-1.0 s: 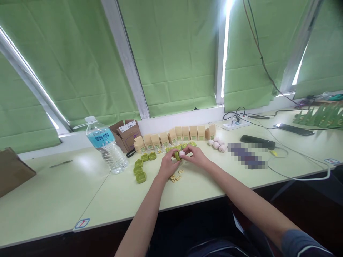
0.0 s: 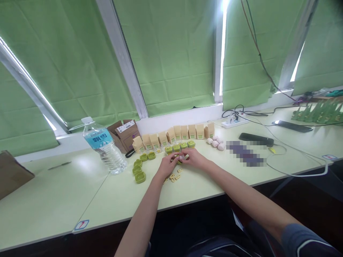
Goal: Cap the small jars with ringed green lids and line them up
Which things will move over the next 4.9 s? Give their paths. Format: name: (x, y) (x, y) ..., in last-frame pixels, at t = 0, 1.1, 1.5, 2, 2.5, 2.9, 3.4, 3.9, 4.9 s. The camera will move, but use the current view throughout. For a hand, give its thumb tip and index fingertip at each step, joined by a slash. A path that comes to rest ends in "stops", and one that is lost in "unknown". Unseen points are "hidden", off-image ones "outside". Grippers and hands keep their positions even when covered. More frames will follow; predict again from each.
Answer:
green jar lid with yellow ring: (178, 158) hidden hidden hidden (177, 155) (176, 155) (176, 154) (178, 156) (184, 154)
left hand: (179, 157)/(181, 154) (178, 157)/(181, 155) (178, 156)/(180, 155) (177, 156)/(179, 154) (181, 159)/(178, 150) (180, 160)/(178, 151) (179, 158)/(177, 150) (179, 160)/(179, 150) (180, 156)/(176, 159)
right hand: (181, 160)/(181, 159) (181, 160)/(180, 159) (181, 160)/(179, 158) (180, 160)/(179, 156) (180, 154)/(181, 151) (179, 156)/(180, 153) (180, 152)/(178, 149) (182, 160)/(178, 150) (181, 161)/(181, 154)

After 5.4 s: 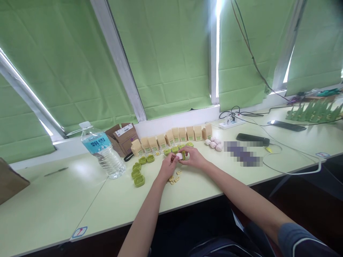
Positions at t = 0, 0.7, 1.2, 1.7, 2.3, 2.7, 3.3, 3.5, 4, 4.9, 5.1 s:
small clear jar: (158, 153) (158, 153) (158, 153) (158, 153) (158, 153) (158, 153) (158, 152) (159, 151) (169, 153) (172, 159) (173, 160)
left hand: (178, 157)/(177, 159) (179, 158)/(176, 162) (179, 158)/(176, 162) (180, 158)/(176, 165) (179, 159)/(176, 165) (174, 154)/(174, 162) (157, 155)/(159, 151) (159, 152)/(159, 152) (173, 152)/(172, 151) (180, 161)/(178, 151) (180, 162)/(178, 152)

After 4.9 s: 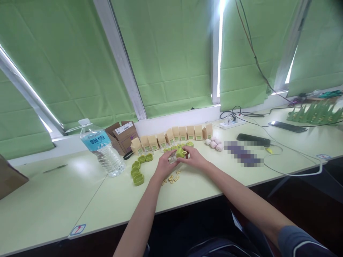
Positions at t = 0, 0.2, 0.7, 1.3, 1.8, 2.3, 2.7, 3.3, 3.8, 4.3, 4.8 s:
green jar lid with yellow ring: (180, 153) (180, 154) (181, 154) (176, 155) (172, 153) (174, 153) (174, 154) (175, 158) (176, 160) (172, 154) (156, 152)
small clear jar: (172, 158) (172, 159) (173, 160) (177, 158) (179, 156) (179, 155) (178, 154) (177, 158) (177, 164) (173, 159) (157, 155)
left hand: (180, 160)/(177, 151) (180, 161)/(178, 151) (181, 163)/(179, 153) (179, 159)/(176, 150) (176, 155)/(174, 152) (180, 159)/(174, 151) (180, 159)/(174, 153) (174, 154)/(174, 154) (173, 154)/(173, 156) (168, 151)/(168, 154) (151, 150)/(152, 150)
right hand: (178, 159)/(181, 154) (178, 161)/(178, 150) (178, 159)/(179, 152) (181, 154)/(178, 151) (178, 164)/(178, 152) (178, 160)/(177, 150) (179, 160)/(176, 151) (179, 163)/(176, 152) (177, 165)/(175, 156) (177, 165)/(176, 152) (180, 164)/(180, 166)

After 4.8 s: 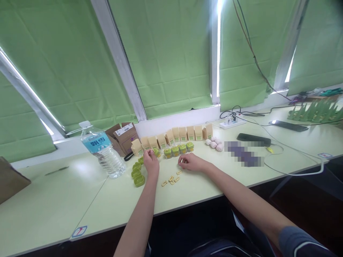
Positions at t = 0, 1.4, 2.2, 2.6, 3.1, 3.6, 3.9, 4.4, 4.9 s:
small clear jar: hidden hidden hidden (154, 154) (155, 154) (155, 154) (155, 154) (169, 155) (177, 158)
left hand: (152, 151)/(153, 151) (155, 153)/(157, 155) (156, 159)/(154, 149) (157, 161)/(155, 151) (157, 161)/(158, 154) (157, 161)/(157, 152) (156, 159)/(156, 149) (171, 154)/(172, 153) (179, 160)/(179, 156)
right hand: (180, 165)/(180, 166) (181, 166)/(181, 167) (181, 166)/(180, 168) (181, 166)/(181, 168) (181, 166)/(181, 168) (181, 166)/(181, 168) (181, 166)/(181, 167) (180, 163)/(178, 160) (178, 165)/(179, 156)

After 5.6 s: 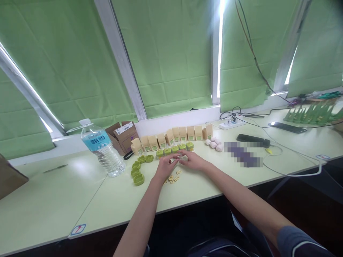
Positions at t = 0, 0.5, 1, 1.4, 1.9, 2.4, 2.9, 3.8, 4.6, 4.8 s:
green jar lid: (149, 158) (149, 158) (149, 158) (149, 158) (150, 157) (150, 157) (156, 150) (171, 152) (175, 155) (176, 155)
small yellow ring: (178, 172) (178, 172) (178, 169) (181, 166) (185, 161) (179, 167) (177, 164) (178, 158) stops
left hand: (179, 159)/(181, 155) (176, 158)/(178, 152) (168, 152)/(168, 151) (157, 158)/(154, 152) (155, 160)/(154, 154) (154, 161)/(154, 157) (159, 153)/(159, 153) (174, 157)/(170, 147) (178, 159)/(178, 148) (178, 160)/(179, 150)
right hand: (180, 161)/(176, 152) (178, 166)/(182, 168) (180, 172)/(180, 169) (181, 169)/(183, 168) (182, 165)/(184, 166) (180, 170)/(183, 168) (178, 169)/(177, 167) (180, 157)/(179, 158) stops

